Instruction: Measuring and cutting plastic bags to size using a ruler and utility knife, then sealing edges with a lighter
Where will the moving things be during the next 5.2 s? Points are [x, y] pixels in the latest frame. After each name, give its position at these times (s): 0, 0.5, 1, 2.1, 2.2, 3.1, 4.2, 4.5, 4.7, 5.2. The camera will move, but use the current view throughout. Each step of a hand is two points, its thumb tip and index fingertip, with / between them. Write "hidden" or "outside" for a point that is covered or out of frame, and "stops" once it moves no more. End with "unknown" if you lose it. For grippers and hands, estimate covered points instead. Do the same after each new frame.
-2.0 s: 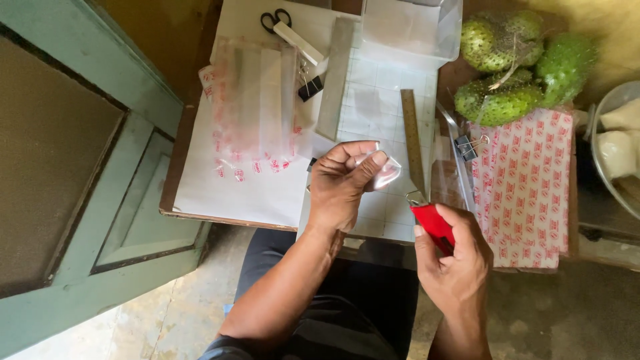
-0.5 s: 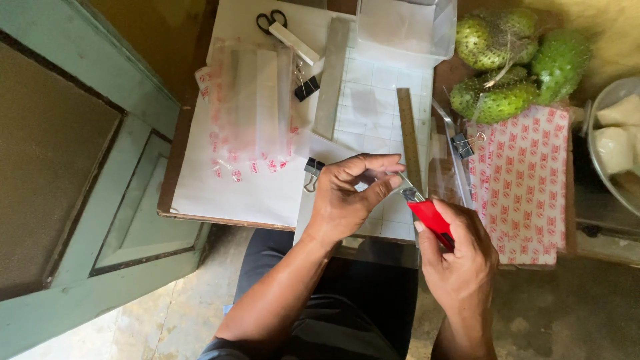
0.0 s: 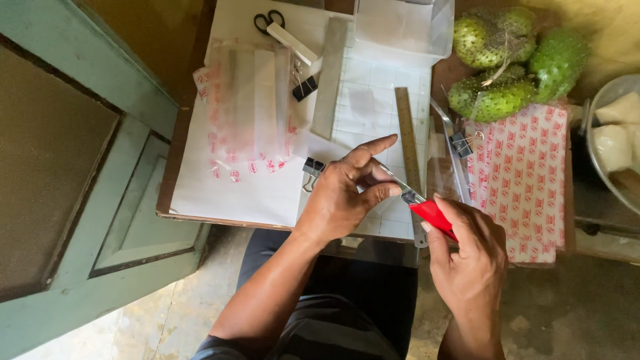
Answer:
red utility knife: [430, 213] [432, 215] [433, 217] [432, 217] [433, 218] [429, 218] [433, 205] [418, 189] [414, 182] [420, 117]
small clear plastic piece: [382, 175] [382, 186] [381, 195] [385, 200] [385, 200] [387, 198] [383, 198] [390, 160] [395, 107] hidden
left hand: [399, 190]/[395, 140] [399, 200]/[396, 139] [396, 206]/[399, 151] [395, 192]/[394, 192] [392, 192]/[390, 195] [391, 192]/[389, 205] [388, 197]/[384, 210] [388, 160]/[390, 154] [393, 107]/[392, 108] [408, 33]/[406, 15]
right hand: [429, 221]/[437, 198] [433, 222]/[438, 200] [437, 226]/[439, 203] [431, 226]/[437, 202] [431, 226]/[440, 203] [426, 228]/[437, 204] [431, 214]/[442, 192] [413, 200]/[429, 179] [410, 193]/[424, 174] [418, 128]/[425, 115]

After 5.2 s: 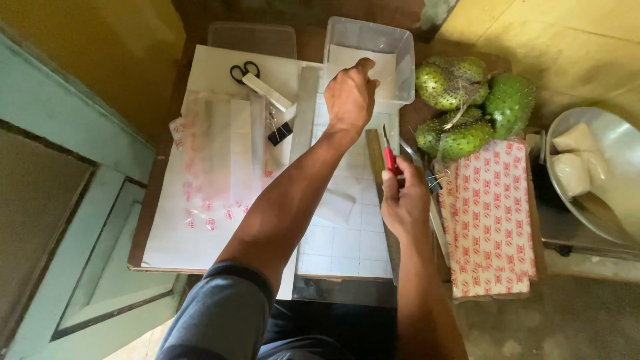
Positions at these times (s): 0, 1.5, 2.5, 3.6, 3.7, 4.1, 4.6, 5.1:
red utility knife: [390, 161] [370, 188] [391, 188] [443, 189] [437, 192] [413, 187] [420, 85] [416, 59]
small clear plastic piece: hidden [342, 193] [366, 188] [375, 188] [374, 190] [371, 191] [388, 94] hidden
left hand: [375, 83]/[372, 68] [324, 200]/[326, 195] [353, 191]/[355, 187] [359, 182]/[356, 187] [363, 184]/[363, 190] [369, 194]/[370, 194] [363, 217]/[364, 218] [321, 162]/[337, 163]
right hand: [389, 172]/[395, 158] [349, 203]/[367, 191] [360, 195]/[379, 184] [401, 186]/[417, 179] [395, 185]/[402, 184] [374, 186]/[382, 186] [398, 93]/[402, 84] [408, 80]/[403, 52]

